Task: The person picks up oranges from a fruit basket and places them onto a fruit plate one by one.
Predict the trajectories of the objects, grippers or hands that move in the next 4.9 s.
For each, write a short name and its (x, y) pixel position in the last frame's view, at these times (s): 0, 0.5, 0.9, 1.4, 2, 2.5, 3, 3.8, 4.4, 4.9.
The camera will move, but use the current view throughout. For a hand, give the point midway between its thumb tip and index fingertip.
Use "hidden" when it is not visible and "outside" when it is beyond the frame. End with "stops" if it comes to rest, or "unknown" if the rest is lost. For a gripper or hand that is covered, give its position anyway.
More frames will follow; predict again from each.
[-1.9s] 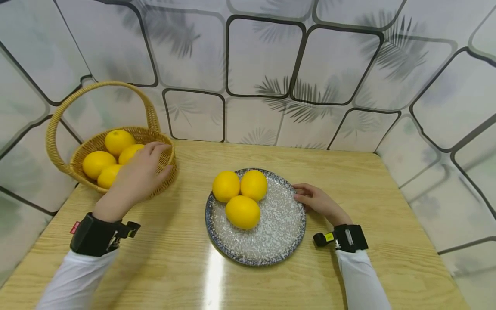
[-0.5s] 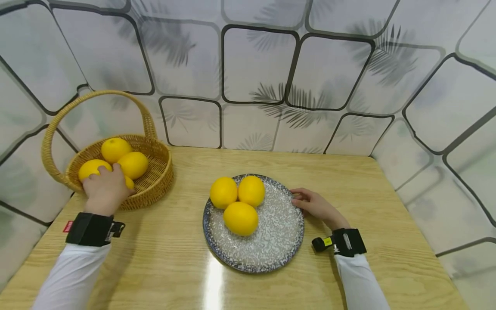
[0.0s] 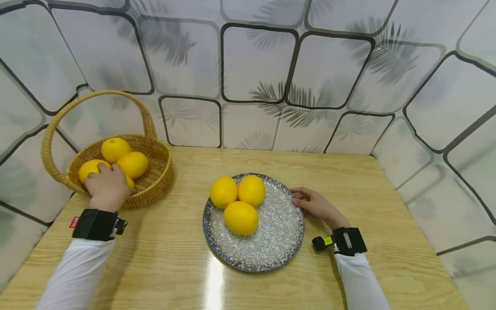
yellow orange: (118, 183) (118, 183) (119, 182) (120, 180) (120, 177) (123, 173) (129, 170) (150, 169) (174, 181) (193, 197)
left hand: (124, 179) (124, 182) (126, 182) (128, 180) (128, 177) (130, 173) (137, 171) (158, 169) (183, 181) (200, 196)

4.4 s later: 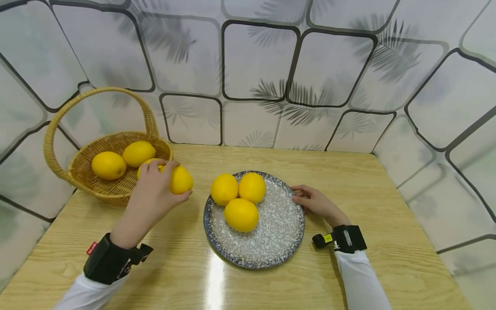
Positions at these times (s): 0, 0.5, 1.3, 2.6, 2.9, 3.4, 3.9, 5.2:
yellow orange: (176, 179) (194, 195) (208, 212) (220, 225) stops
left hand: (184, 179) (202, 194) (216, 212) (228, 225) (231, 226) (229, 225) (228, 219) (204, 202)

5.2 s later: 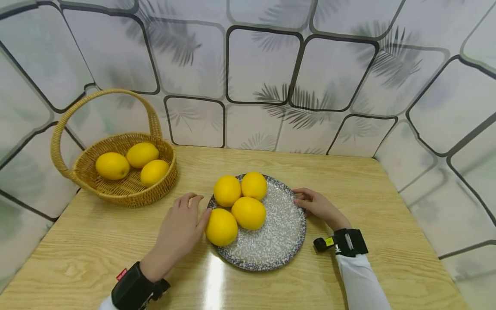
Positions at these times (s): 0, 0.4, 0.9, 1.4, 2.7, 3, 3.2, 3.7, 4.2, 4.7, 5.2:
yellow orange: (155, 173) (155, 173) (155, 173) (155, 173) (156, 171) (157, 170) (156, 169) (155, 166) (155, 165) (153, 164) (160, 157)
left hand: (206, 203) (189, 192) (167, 179) (152, 165) unknown

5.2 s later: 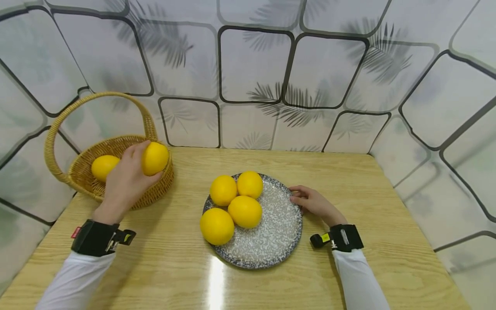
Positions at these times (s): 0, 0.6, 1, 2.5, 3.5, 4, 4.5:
yellow orange: (154, 158) (174, 160) (189, 165) (240, 200) (261, 221) (264, 225) (265, 231)
left hand: (156, 158) (177, 160) (192, 166) (243, 203) (265, 224) (268, 227) (270, 232)

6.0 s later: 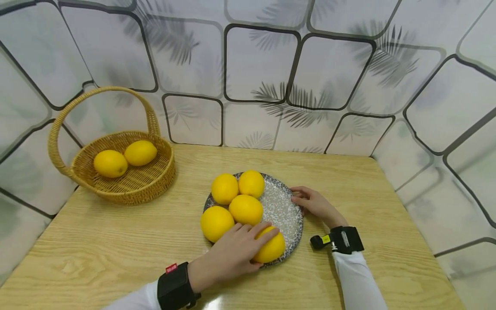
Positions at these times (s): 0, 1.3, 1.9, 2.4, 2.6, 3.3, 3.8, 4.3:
left hand: (271, 248) (269, 244) (268, 244) (256, 220) (237, 199) (200, 175) (187, 166) (179, 161)

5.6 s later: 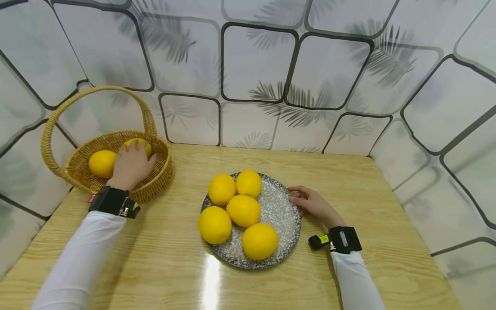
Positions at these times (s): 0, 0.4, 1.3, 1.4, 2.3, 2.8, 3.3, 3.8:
yellow orange: (136, 150) (138, 151) (142, 153) (143, 153) (146, 156) (147, 150) (150, 147) (156, 144)

